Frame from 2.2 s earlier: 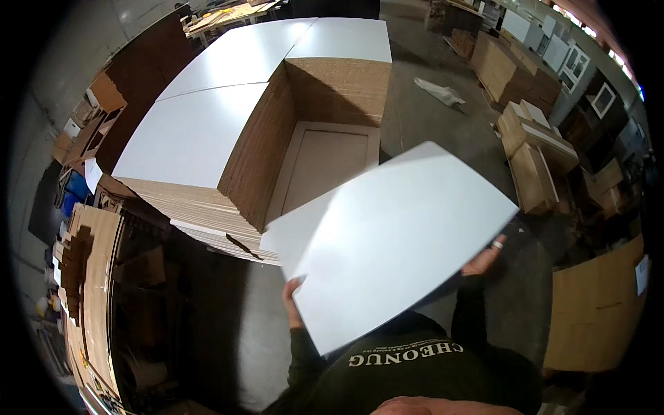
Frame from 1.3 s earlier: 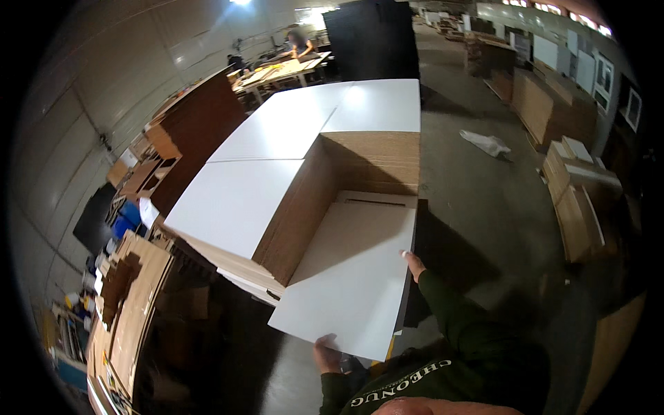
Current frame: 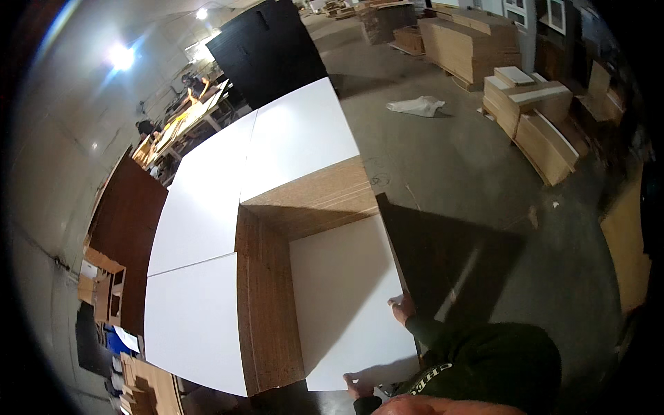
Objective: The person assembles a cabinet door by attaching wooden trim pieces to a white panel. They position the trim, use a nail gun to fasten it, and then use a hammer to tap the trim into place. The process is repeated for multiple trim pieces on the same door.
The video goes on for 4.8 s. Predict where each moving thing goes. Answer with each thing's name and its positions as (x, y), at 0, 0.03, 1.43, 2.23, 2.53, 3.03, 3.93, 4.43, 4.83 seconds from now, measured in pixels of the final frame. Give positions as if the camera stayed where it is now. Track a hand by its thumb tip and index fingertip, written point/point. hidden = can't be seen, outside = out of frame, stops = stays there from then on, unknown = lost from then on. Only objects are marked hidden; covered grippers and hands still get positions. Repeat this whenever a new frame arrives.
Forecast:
left hand: (352, 372)/(356, 372) (353, 372)/(358, 373) outside unknown
right hand: (391, 300)/(396, 296) (392, 301)/(396, 296) outside unknown

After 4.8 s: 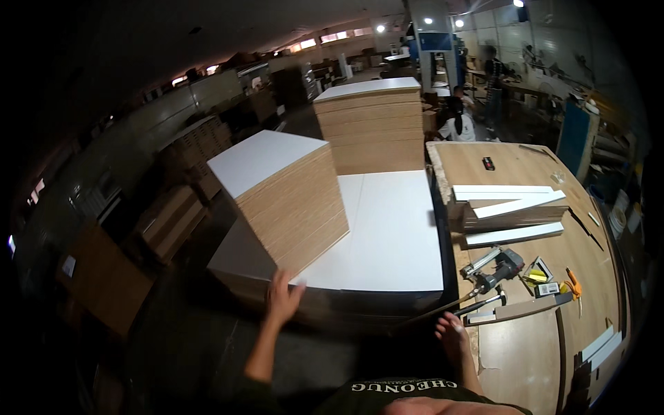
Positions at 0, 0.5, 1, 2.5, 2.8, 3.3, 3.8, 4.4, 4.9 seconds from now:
white rectangular panel: (265, 158) (262, 152) (283, 179) (505, 396) (511, 392) (515, 391) (515, 391) (513, 383) (521, 375)
left hand: (301, 284)/(294, 274) (261, 183)/(259, 181) (280, 258)/(280, 245) (459, 362)/(448, 365) (460, 375)/(473, 362) (460, 370)/(483, 359) (461, 367)/(484, 356) (496, 303)/(508, 285) (492, 223)/(491, 207)
right hand: (453, 323)/(446, 315) (361, 292)/(357, 286) (342, 185)/(336, 186) unknown

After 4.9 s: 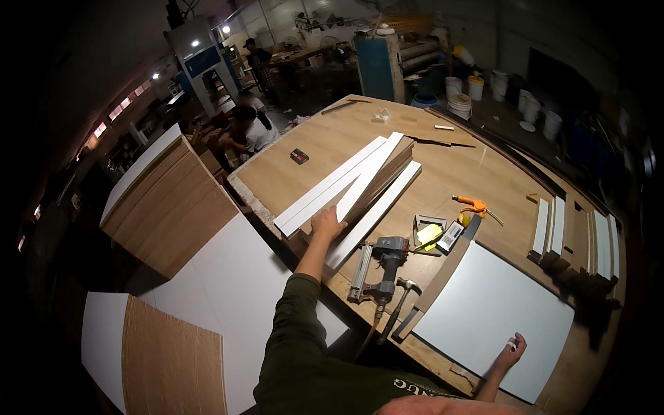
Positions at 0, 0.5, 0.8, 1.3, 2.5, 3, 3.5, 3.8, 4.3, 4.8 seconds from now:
long white trim strip: (368, 175) (422, 206) (476, 337) (507, 315) (518, 278) (518, 278) (523, 281) (525, 283) stops
gray pneumatic nail gun: (381, 266) (381, 266) (381, 266) (381, 266) (381, 266) (377, 268) (430, 238) (461, 235) (463, 236) (434, 268)
left hand: (345, 225)/(333, 208) (378, 266)/(374, 245) (421, 332)/(437, 313) (464, 301)/(462, 297) (434, 267)/(432, 252) (392, 277)/(372, 255) (430, 242)/(426, 239) (459, 240)/(457, 240) (464, 242)/(461, 243) (433, 284)/(429, 281)
right hand: (512, 341)/(516, 336) (516, 320)/(528, 310) (498, 339)/(522, 317) (516, 332)/(524, 321) (498, 281)/(510, 257) (499, 276)/(513, 248) (495, 275)/(511, 251) stops

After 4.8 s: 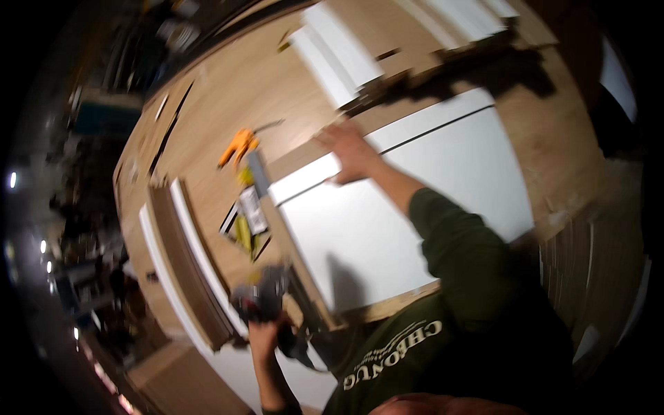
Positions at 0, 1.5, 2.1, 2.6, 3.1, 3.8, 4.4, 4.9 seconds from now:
long white trim strip: (382, 140) (366, 129) (365, 130) (366, 130) (368, 134) (370, 136) (373, 134) (367, 132)
gray pneumatic nail gun: (268, 303) (447, 109) (441, 108) (395, 144) (359, 165) (306, 199) (296, 205) (345, 243)
left hand: (284, 313)/(281, 310) (459, 113)/(452, 114) (451, 112)/(447, 113) (407, 140)/(401, 140) (373, 160)/(367, 158) (316, 192)/(312, 190) (306, 199)/(302, 203) (368, 241)/(344, 240)
right hand: (326, 180)/(313, 139) (459, 97)/(458, 98) (457, 99)/(458, 99) (457, 98)/(457, 99) (460, 98)/(460, 99) (460, 100)/(459, 100) (461, 104)/(460, 103) (455, 90)/(458, 87)

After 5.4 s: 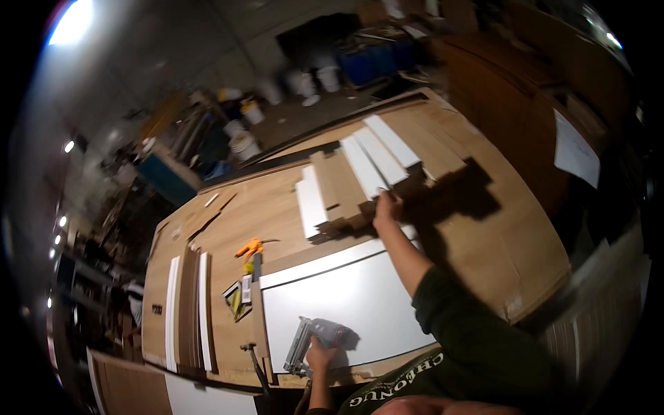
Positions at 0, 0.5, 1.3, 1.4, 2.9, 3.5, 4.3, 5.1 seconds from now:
gray pneumatic nail gun: (314, 342) (311, 345) (250, 380) (248, 381) (244, 370) (229, 301) (243, 285) (244, 318)
short white trim strip: (363, 166) (379, 230) (393, 293) (392, 295) (274, 320) (273, 319) hidden (270, 318)
short white trim strip with brown back: hidden (380, 236) (386, 281) (388, 282) (363, 266) stops
left hand: (343, 339)/(321, 329) (345, 337)/(323, 329) (281, 392)/(275, 382) (280, 393)/(274, 383) (262, 385)/(258, 378) (238, 313)/(239, 310) (252, 293)/(251, 294) (251, 326)/(254, 324)
right hand: (394, 183)/(399, 188) (405, 273)/(399, 262) (391, 306)/(386, 287) (391, 303)/(389, 284) (289, 347)/(283, 315) (286, 359)/(282, 328) unknown

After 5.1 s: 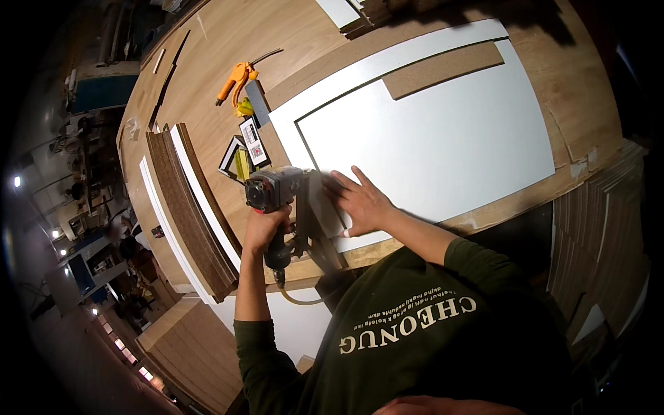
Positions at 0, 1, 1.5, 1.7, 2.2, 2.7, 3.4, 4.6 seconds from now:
gray pneumatic nail gun: (277, 205) (311, 265) (314, 264) (309, 266) (393, 228) (463, 175) stops
short white trim strip with brown back: (444, 68) (444, 68) (444, 68) (444, 68) (466, 74) (529, 108) (532, 110) (523, 99)
left hand: (288, 209)/(289, 202) (323, 274)/(319, 269) (326, 272)/(322, 269) (322, 272)/(317, 268) (381, 230)/(368, 219) (484, 150)/(462, 113) (520, 126)/(497, 101) (516, 111)/(484, 83)
right hand: (346, 233)/(327, 189) (353, 210)/(328, 186) (353, 210)/(328, 186) (347, 209)/(324, 187) (443, 106)/(445, 63) (511, 93)/(503, 97) (521, 103)/(518, 90) (509, 81)/(504, 67)

